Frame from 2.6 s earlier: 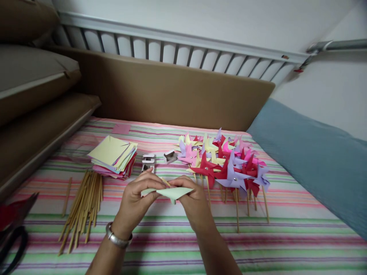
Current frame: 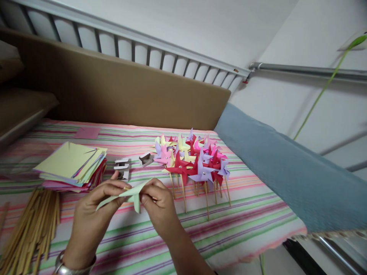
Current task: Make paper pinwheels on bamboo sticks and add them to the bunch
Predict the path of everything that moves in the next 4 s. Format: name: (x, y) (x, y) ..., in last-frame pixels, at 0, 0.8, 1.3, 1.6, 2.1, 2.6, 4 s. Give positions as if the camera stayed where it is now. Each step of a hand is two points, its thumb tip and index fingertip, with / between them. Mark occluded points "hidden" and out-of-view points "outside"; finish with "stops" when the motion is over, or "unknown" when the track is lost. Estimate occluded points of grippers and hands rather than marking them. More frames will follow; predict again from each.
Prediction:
light green paper pinwheel on a bamboo stick: (133, 194) (139, 194) (188, 179) (189, 176) (182, 180) stops
left hand: (126, 194)/(124, 197) (141, 197)/(136, 182) (140, 194)/(136, 175) (133, 193)/(130, 176) outside outside outside
right hand: (142, 195)/(130, 190) (157, 230)/(155, 232) (194, 211)/(194, 213) (193, 206)/(193, 208) (161, 219)/(161, 216) (79, 178)/(69, 167) (79, 160)/(89, 147)

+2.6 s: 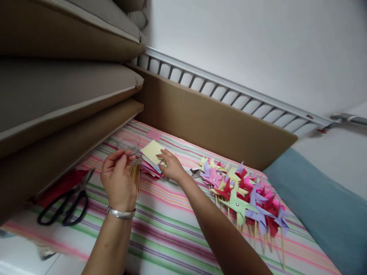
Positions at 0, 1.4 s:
right hand: (161, 166)/(157, 156) (159, 154)/(164, 146)

